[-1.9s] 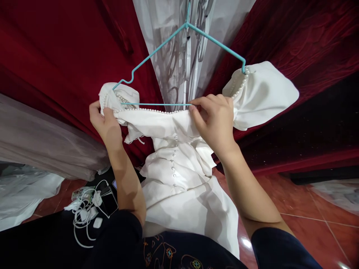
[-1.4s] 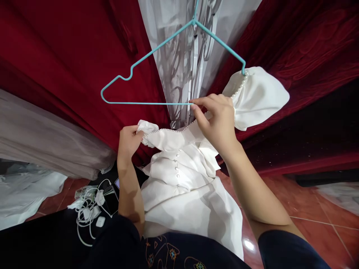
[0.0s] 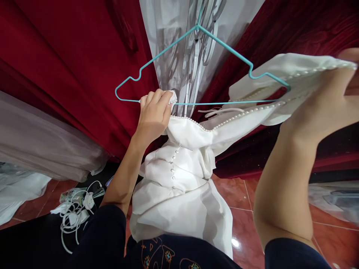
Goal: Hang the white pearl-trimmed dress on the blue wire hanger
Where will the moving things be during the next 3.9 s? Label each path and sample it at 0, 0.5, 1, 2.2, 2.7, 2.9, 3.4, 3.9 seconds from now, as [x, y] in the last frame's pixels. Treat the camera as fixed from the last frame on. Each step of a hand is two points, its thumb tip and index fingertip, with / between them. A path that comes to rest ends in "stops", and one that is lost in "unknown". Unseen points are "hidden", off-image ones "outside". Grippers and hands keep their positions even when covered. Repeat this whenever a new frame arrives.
left hand: [171, 103]/[173, 101] [176, 103]/[177, 102] [115, 101]/[117, 103] [118, 50]/[116, 50] [138, 76]/[136, 90] [137, 62]/[130, 86] [146, 66]/[158, 65] [186, 106]/[201, 108]
right hand: [272, 72]/[252, 79] [227, 113]/[215, 108] [222, 107]/[215, 107] [219, 106]/[213, 109] [221, 106]/[215, 109] [217, 107]/[211, 109] [219, 105]/[213, 110] [235, 117]/[226, 115]

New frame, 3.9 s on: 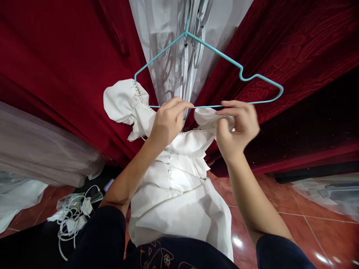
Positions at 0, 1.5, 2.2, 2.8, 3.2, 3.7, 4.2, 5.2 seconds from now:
left hand: [179, 108]/[193, 109] [148, 92]/[160, 85] [100, 97]/[110, 90] [164, 108]/[172, 105] [166, 109]/[174, 109] [161, 111]/[172, 108] [164, 117]/[170, 108] [125, 51]/[123, 49]
right hand: [226, 118]/[217, 116] [192, 111]/[186, 109] [189, 108]/[190, 110] [187, 114]/[182, 107] [233, 88]/[235, 69] [228, 124]/[225, 120] [209, 109]/[202, 105] [210, 112]/[201, 106]

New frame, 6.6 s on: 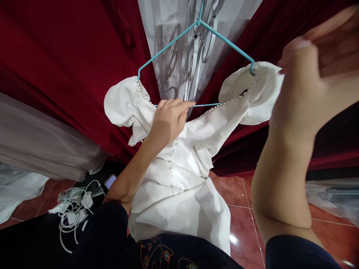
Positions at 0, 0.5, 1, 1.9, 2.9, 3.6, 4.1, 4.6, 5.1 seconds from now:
white pearl-trimmed dress: [177, 170] [178, 171] [178, 170] [178, 174] [177, 170] [176, 176] [178, 180] [176, 176] [178, 174]
left hand: [183, 109]/[195, 106] [172, 101]/[181, 94] [126, 84]/[137, 82] [134, 131]/[143, 131] [157, 110]/[173, 106] [161, 112]/[177, 108] [149, 124]/[152, 120] [105, 82]/[99, 93] [133, 50]/[130, 59]

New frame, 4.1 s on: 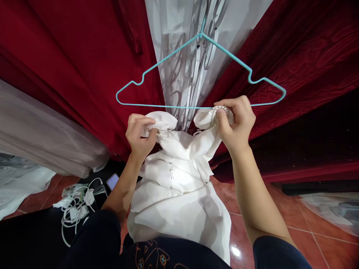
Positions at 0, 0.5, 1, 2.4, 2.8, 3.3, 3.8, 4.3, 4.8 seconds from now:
white pearl-trimmed dress: [177, 179] [176, 176] [177, 174] [178, 174] [179, 169] stops
left hand: [152, 125]/[155, 121] [114, 85]/[108, 94] [141, 57]/[137, 65] [176, 105]/[184, 107] [176, 111]/[185, 115] [171, 113]/[182, 115] [172, 114]/[180, 119] [172, 113]/[180, 115] [168, 107]/[181, 104]
right hand: [220, 108]/[215, 107] [221, 110]/[216, 109] [221, 111]/[216, 109] [221, 111]/[215, 109] [300, 101]/[318, 96] [294, 74]/[308, 47] [263, 54]/[272, 33] [231, 96]/[225, 90] [194, 112]/[189, 107]

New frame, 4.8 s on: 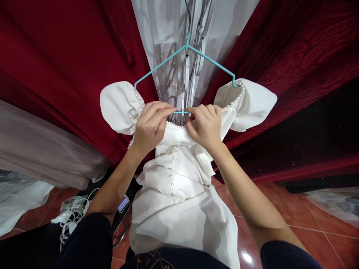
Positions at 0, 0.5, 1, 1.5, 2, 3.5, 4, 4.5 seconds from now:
left hand: [163, 115]/[175, 111] [133, 96]/[137, 85] [128, 92]/[134, 88] [118, 97]/[116, 92] [125, 127]/[128, 125] [165, 116]/[171, 115] [168, 115]/[173, 116] [169, 118]/[176, 117]
right hand: [189, 117]/[185, 113] [189, 117]/[186, 112] [189, 117]/[190, 115] [182, 120]/[189, 115] [183, 114]/[187, 118] [252, 92]/[241, 78] [253, 118]/[259, 115] [206, 119]/[200, 114]

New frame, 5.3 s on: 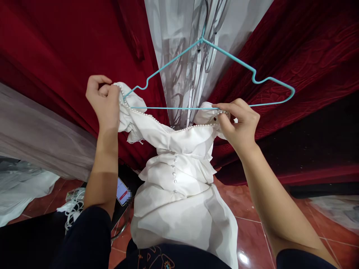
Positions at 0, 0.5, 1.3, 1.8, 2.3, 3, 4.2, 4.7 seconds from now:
blue wire hanger: [201, 75] [199, 74] [200, 75] [199, 76] [195, 76] [194, 76] [199, 75] [198, 75]
left hand: [117, 83]/[109, 84] [136, 57]/[125, 56] [191, 113]/[205, 116] [187, 116]/[204, 118] [181, 116]/[197, 117] [185, 115]/[198, 116] [139, 91]/[147, 85] [126, 103]/[129, 105]
right hand: [220, 113]/[211, 108] [218, 116]/[208, 109] [219, 123]/[210, 109] [299, 96]/[300, 90] [270, 95]/[263, 91] [236, 92]/[231, 86] [200, 114]/[193, 111] [199, 114]/[194, 110]

